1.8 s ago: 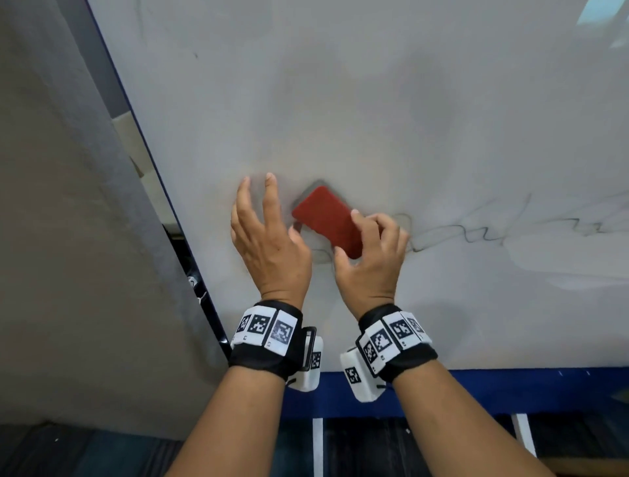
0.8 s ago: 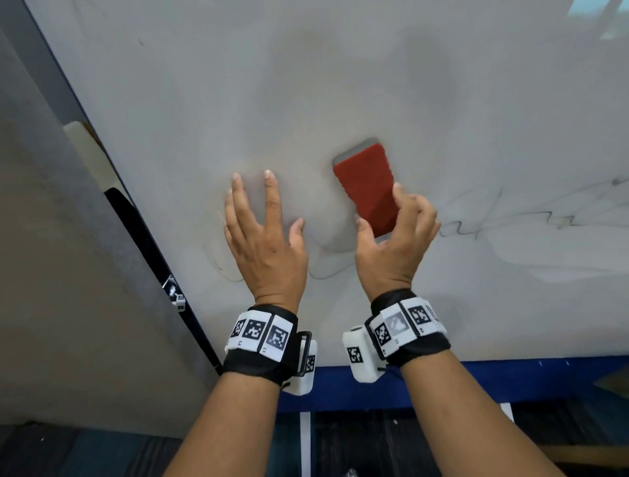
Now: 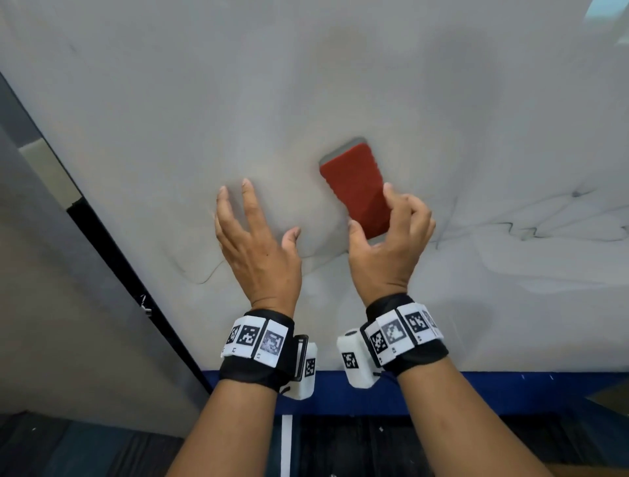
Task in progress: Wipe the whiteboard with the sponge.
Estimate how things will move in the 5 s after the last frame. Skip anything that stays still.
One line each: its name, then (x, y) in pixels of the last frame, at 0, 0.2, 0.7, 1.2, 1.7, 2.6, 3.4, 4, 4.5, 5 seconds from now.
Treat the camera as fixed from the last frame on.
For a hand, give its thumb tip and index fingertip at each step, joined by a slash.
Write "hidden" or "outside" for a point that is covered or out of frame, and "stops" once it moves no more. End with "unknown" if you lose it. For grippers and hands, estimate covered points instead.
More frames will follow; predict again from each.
red and gray sponge eraser: (358, 188) (331, 225) (361, 203) (410, 187) (417, 196) (419, 209) (479, 206) (548, 188) (513, 216) (526, 217)
left hand: (295, 230)/(246, 185) (292, 236)/(271, 178) (323, 234)/(299, 178) (341, 227)/(308, 181) (359, 227)/(330, 180) (390, 224)/(351, 177) (439, 217)/(404, 169) (467, 217)/(442, 163) (465, 223)/(471, 160) (466, 225)/(474, 158)
right hand: (354, 223)/(385, 189) (340, 254)/(354, 217) (366, 236)/(390, 197) (398, 218)/(436, 187) (405, 229)/(441, 195) (423, 240)/(448, 201) (487, 233)/(518, 194) (526, 220)/(574, 191) (510, 243)/(549, 210) (524, 246)/(559, 213)

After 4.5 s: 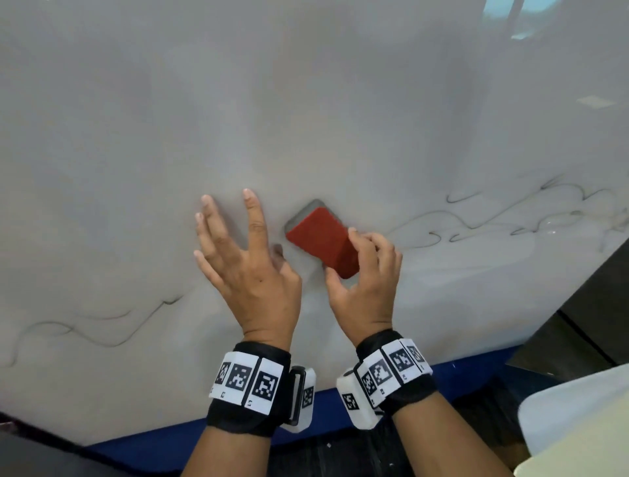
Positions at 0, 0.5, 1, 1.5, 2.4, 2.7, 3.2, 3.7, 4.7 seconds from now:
red and gray sponge eraser: (324, 238) (340, 237) (388, 205) (392, 199) (421, 200) (462, 182) (457, 193) (417, 221) (427, 226)
left hand: (275, 255)/(247, 195) (273, 257)/(246, 192) (303, 241)/(283, 188) (306, 242)/(286, 190) (354, 233)/(341, 177) (367, 232)/(363, 175) (367, 235)/(367, 174) (376, 234)/(384, 173) (381, 239)/(385, 175)
right hand: (330, 265)/(352, 229) (346, 265)/(366, 230) (381, 238)/(413, 205) (387, 230)/(423, 198) (411, 232)/(447, 197) (439, 216)/(479, 189) (439, 225)/(476, 199) (415, 250)/(444, 218) (424, 254)/(452, 225)

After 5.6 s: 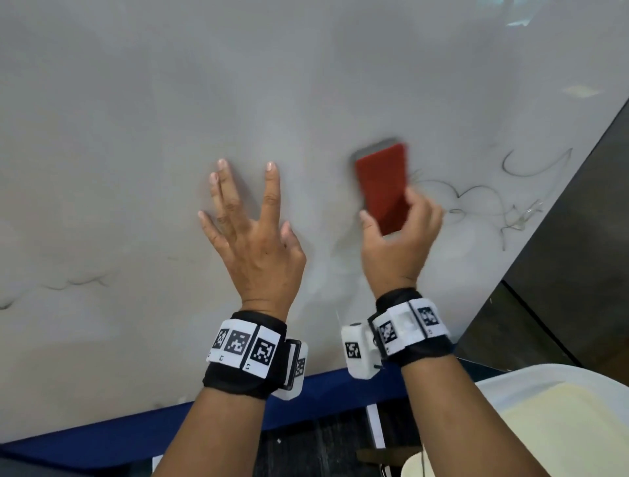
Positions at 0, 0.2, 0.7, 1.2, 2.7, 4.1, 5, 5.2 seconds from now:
red and gray sponge eraser: (383, 186) (350, 207) (340, 223) (382, 201) (380, 208) (451, 207) (408, 222) (448, 205)
left hand: (285, 228)/(266, 166) (286, 229)/(267, 165) (296, 228)/(285, 162) (321, 215)/(290, 159) (341, 221)/(346, 157) (341, 234)/(371, 163) (365, 223)/(389, 159) (384, 215)/(401, 158)
right hand: (361, 218)/(399, 192) (336, 236)/(369, 209) (342, 251)/(366, 217) (372, 230)/(404, 204) (377, 237)/(406, 206) (419, 227)/(472, 202) (402, 247)/(432, 209) (431, 228)/(473, 200)

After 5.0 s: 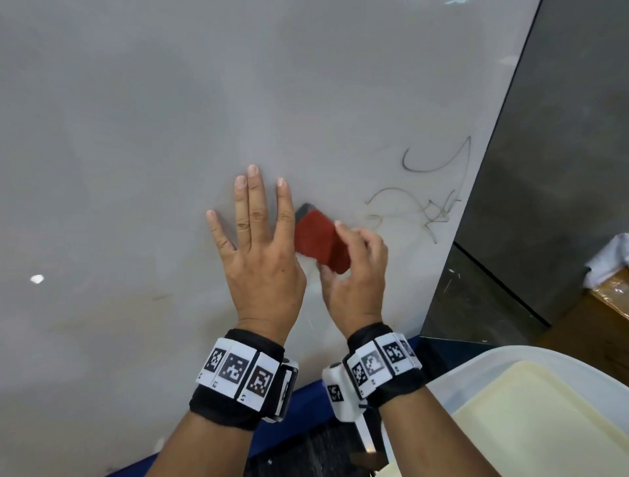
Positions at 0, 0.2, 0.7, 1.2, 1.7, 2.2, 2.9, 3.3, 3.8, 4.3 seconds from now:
red and gray sponge eraser: (322, 238) (361, 212) (346, 219) (342, 225) (379, 200) (368, 210) (398, 198) (375, 200) (414, 174) (376, 194)
left hand: (272, 249)/(275, 180) (291, 237)/(289, 177) (297, 245)/(306, 173) (294, 242)/(305, 175) (292, 245)/(307, 175) (296, 244)/(310, 174) (312, 231)/(341, 163) (320, 211)/(348, 149) (327, 215)/(346, 144) (332, 214)/(345, 145)
right hand: (323, 264)/(341, 222) (349, 239)/(384, 205) (340, 247)/(370, 206) (343, 251)/(362, 209) (366, 230)/(398, 193) (360, 241)/(386, 204) (372, 224)/(413, 196) (354, 230)/(389, 195) (384, 197)/(433, 173) (357, 222)/(400, 189)

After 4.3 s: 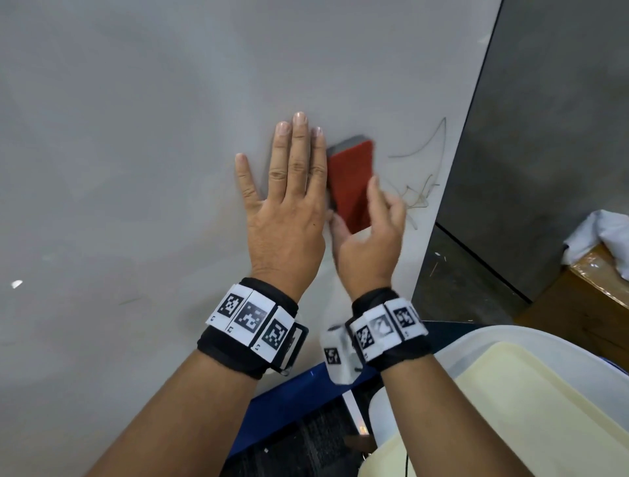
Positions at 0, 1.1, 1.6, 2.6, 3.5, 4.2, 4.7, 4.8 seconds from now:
red and gray sponge eraser: (351, 183) (392, 179) (373, 183) (427, 168) (415, 201) (426, 201) (428, 211) (430, 192)
left hand: (306, 206)/(312, 132) (306, 193)/(340, 127) (317, 197)/(344, 129) (319, 198)/(348, 131) (352, 201)/(384, 143) (354, 197)/(390, 142) (360, 205)/(395, 151) (358, 205)/(394, 151)
right hand: (332, 213)/(376, 177) (367, 205)/(408, 159) (353, 213)/(388, 166) (398, 190)/(444, 154) (393, 229)/(424, 192) (408, 231)/(435, 193) (411, 238)/(435, 206) (415, 224)/(439, 186)

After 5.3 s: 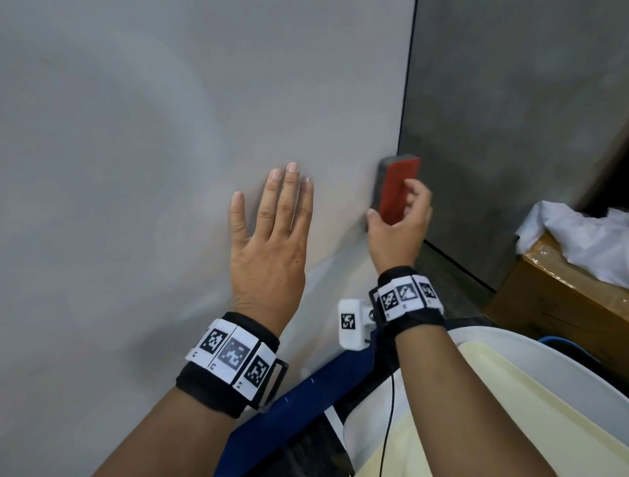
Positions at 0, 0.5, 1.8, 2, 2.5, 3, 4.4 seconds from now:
red and gray sponge eraser: (395, 189) (341, 200) (81, 337) (39, 400) outside outside outside
left hand: (285, 237)/(302, 177) (244, 266)/(229, 198) (47, 399)/outside (1, 420)/outside outside outside outside
right hand: (372, 215)/(402, 181) (313, 222)/(349, 190) (92, 361)/(78, 326) (70, 416)/(37, 391) (29, 417)/outside outside outside

